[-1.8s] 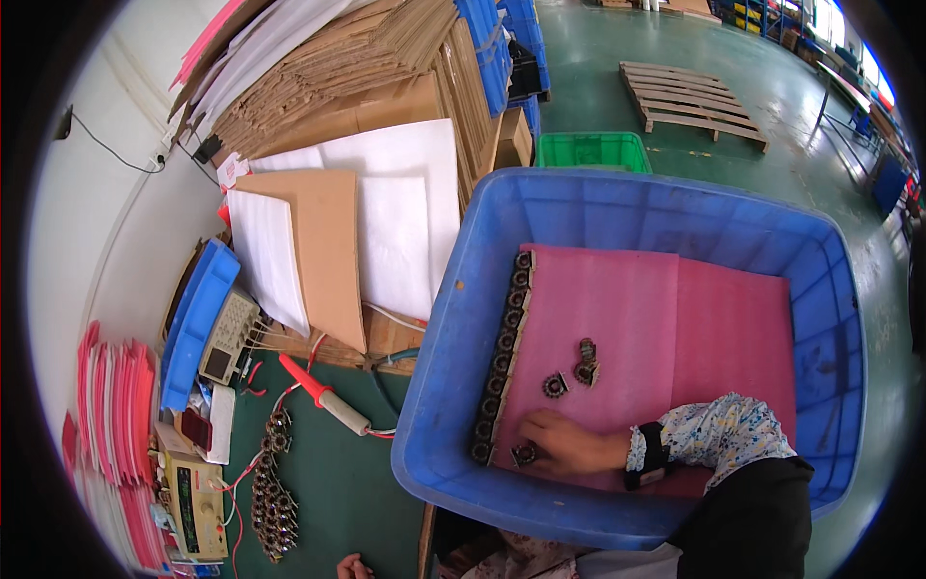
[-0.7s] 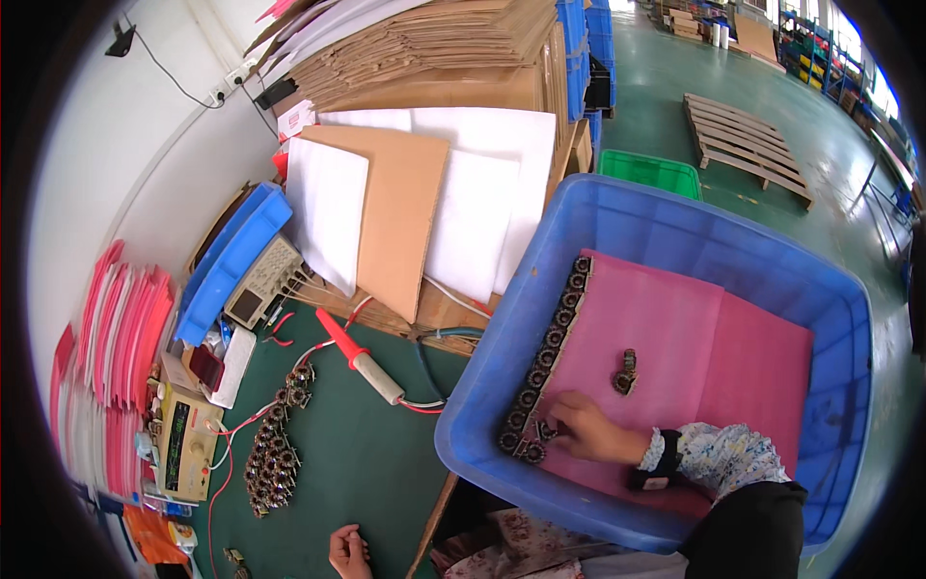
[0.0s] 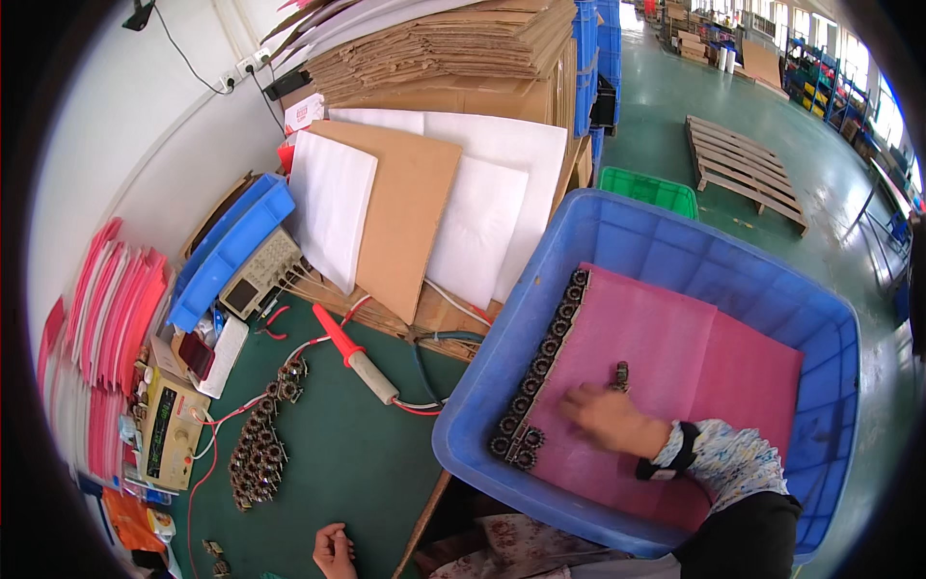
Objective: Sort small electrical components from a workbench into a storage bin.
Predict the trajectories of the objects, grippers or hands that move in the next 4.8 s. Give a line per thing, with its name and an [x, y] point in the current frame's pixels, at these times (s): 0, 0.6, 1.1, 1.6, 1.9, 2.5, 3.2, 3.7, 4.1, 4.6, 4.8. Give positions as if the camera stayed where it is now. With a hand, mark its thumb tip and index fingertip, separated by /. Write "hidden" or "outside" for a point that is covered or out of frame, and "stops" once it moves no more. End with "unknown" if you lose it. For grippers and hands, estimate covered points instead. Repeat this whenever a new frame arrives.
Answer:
toroidal coil: [618, 388] [567, 413] [553, 416] [542, 424] stops
toroidal coil: [621, 372] [621, 372] [621, 372] [602, 373] [591, 373] [583, 373] hidden hidden hidden hidden hidden
left hand: [337, 531]/[343, 525] [340, 530]/[345, 523] [343, 532]/[349, 527] [340, 527]/[345, 521] [340, 533]/[345, 527] [339, 528]/[344, 521] [360, 517]/[360, 510] [357, 536]/[352, 524] [322, 528]/[325, 518] [332, 516]/[339, 510] [336, 512]/[342, 510]
right hand: [586, 427]/[570, 411] [565, 424]/[574, 392] [570, 422]/[562, 395] [585, 395]/[573, 373] [586, 383]/[593, 364] [582, 389]/[579, 362] [586, 384]/[577, 358] [429, 367]/[431, 367] [316, 480]/[272, 448] [298, 473]/[272, 440] [295, 471]/[255, 445]

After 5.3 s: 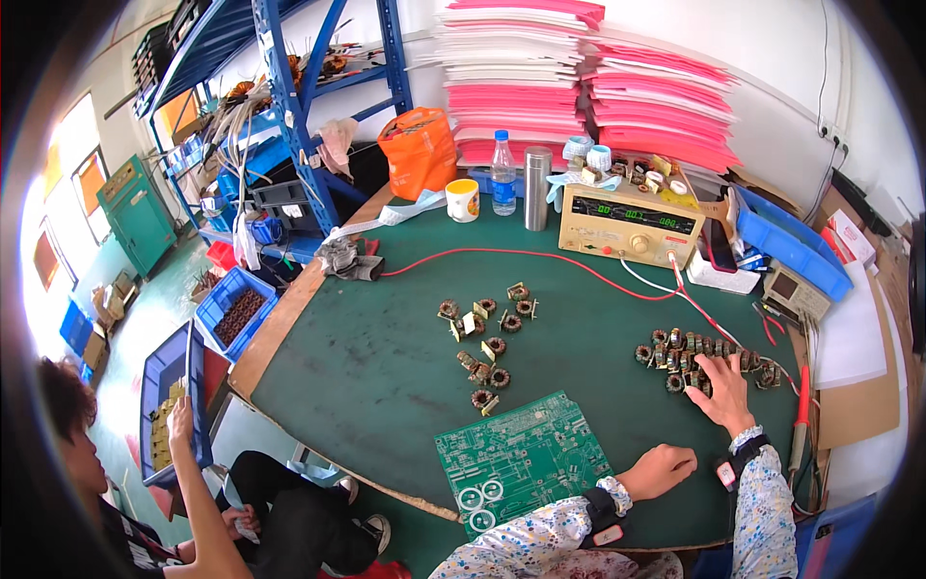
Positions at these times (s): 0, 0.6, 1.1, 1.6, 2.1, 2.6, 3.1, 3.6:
handful of toroidal coils: [700, 375] [698, 377] [700, 380] [736, 408] [839, 505] outside outside hidden
left hand: [691, 463]/[690, 465] [687, 463]/[687, 464] [685, 463]/[686, 465] [680, 463]/[682, 464] [664, 449]/[665, 455] [693, 466]/[686, 467] [694, 510]/[690, 511] [688, 503]/[686, 503]
right hand: [690, 393]/[703, 360] [685, 395]/[696, 368] [687, 396]/[697, 372] [751, 374]/[727, 380] [860, 460]/[835, 464] outside outside/[778, 574] [792, 554]/[800, 558]

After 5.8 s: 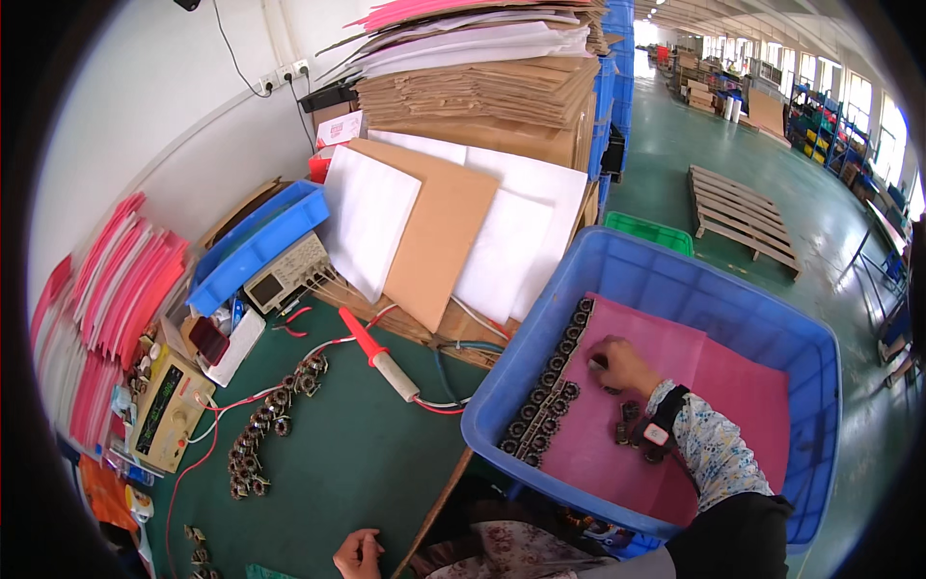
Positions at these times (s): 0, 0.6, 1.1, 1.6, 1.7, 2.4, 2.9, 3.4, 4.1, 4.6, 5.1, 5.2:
toroidal coil: [598, 362] [583, 369] [577, 376] stops
toroidal coil: hidden hidden [609, 382] [587, 358] stops
toroidal coil: [621, 433] [621, 433] [621, 433] [621, 433] [621, 433] [621, 433] [621, 433] [616, 434] [602, 327] stops
right hand: [595, 371]/[589, 352] [584, 381]/[578, 356] [612, 385]/[611, 362] [589, 367]/[585, 343] [589, 370]/[586, 348] [599, 349]/[599, 339] [601, 353]/[595, 335] [626, 441]/[609, 436] [601, 334]/[605, 327] [618, 343]/[611, 329] [628, 399]/[623, 391] [618, 436]/[608, 428]

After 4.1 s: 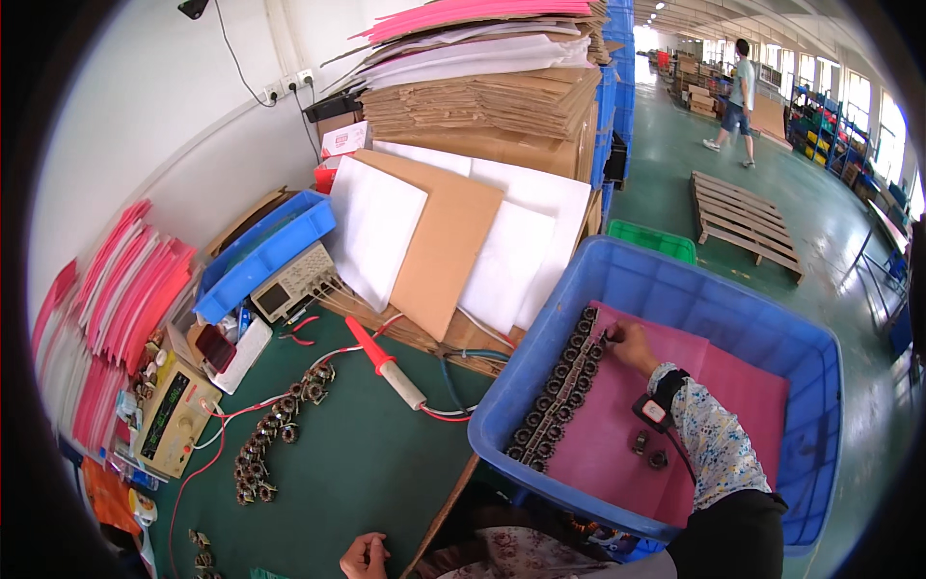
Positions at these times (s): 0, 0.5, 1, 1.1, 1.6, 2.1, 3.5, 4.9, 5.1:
toroidal coil: [639, 441] [639, 441] [639, 441] [622, 435] [607, 417] [622, 327] [609, 323] hidden hidden
toroidal coil: [657, 459] [657, 459] [657, 459] [657, 459] [657, 459] [657, 459] [573, 472] [547, 477] hidden
right hand: [607, 343]/[612, 336] [624, 352]/[618, 337] [634, 407]/[629, 399] [624, 443]/[614, 436] [611, 427]/[599, 418] [620, 328]/[620, 311] [575, 483]/[570, 458] [552, 446]/[548, 426] [496, 459]/[488, 441]

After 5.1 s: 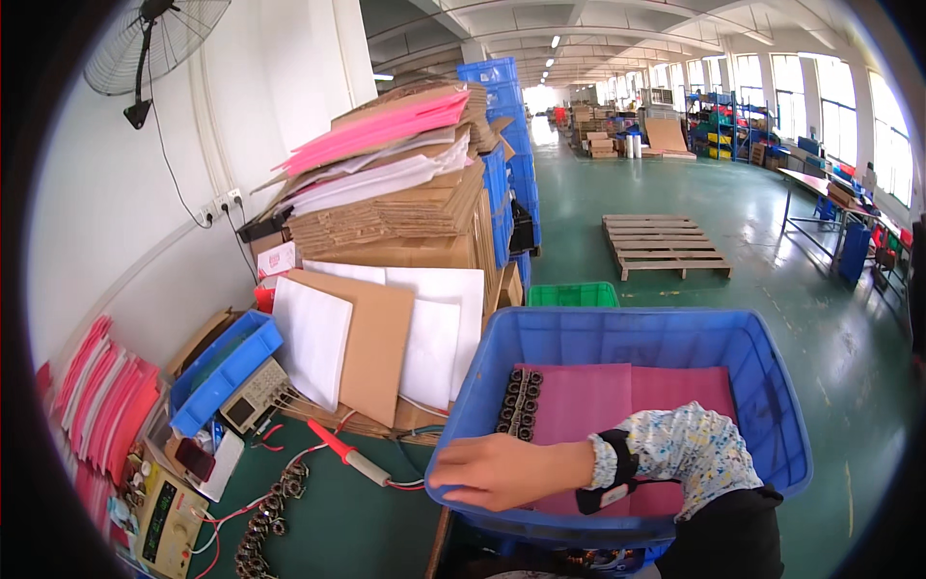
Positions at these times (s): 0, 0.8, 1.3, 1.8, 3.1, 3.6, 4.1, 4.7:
pair of toroidal coils: hidden [269, 499] [269, 499] [268, 508] [276, 507] [387, 493] [583, 447] hidden
left hand: outside outside/[373, 578] outside/[381, 577] outside outside/[378, 577] outside [345, 538]/[311, 502] [329, 535]/[320, 522]
right hand: [454, 494]/[443, 480] [307, 503]/[285, 478] [302, 503]/[283, 484] [304, 502]/[293, 485] [302, 472]/[318, 487] [417, 446]/[428, 474] [593, 460]/[587, 452] [557, 506]/[539, 491]

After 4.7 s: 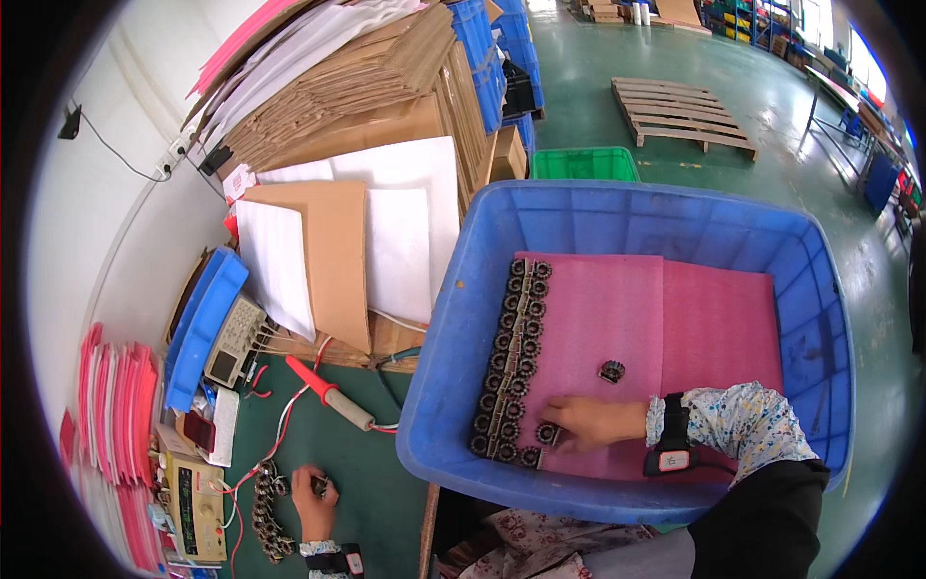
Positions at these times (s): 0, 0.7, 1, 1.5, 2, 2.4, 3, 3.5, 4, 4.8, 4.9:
small bunch of toroidal coils: [320, 486] [390, 504] [548, 426] [580, 434] [555, 419] hidden hidden hidden hidden hidden hidden
toroidal coil: hidden hidden hidden hidden hidden [570, 402] [544, 410] stops
toroidal coil: hidden hidden hidden hidden hidden [596, 422] [596, 422] [596, 422] [555, 386] [559, 376] [559, 378]
left hand: [329, 488]/[318, 477] [391, 490]/[383, 483] [565, 429]/[560, 398] [408, 522]/[403, 502] [375, 555]/[350, 543] [380, 552]/[352, 540] [383, 550]/[353, 538] unknown
right hand: [563, 441]/[543, 423] [547, 425]/[527, 411] [550, 371]/[512, 400] [581, 443]/[569, 427] [563, 420]/[548, 407] [589, 403]/[567, 398] [561, 421]/[541, 399] [561, 418]/[540, 392] [575, 391]/[544, 373] [581, 378]/[558, 361] [581, 380]/[563, 364]

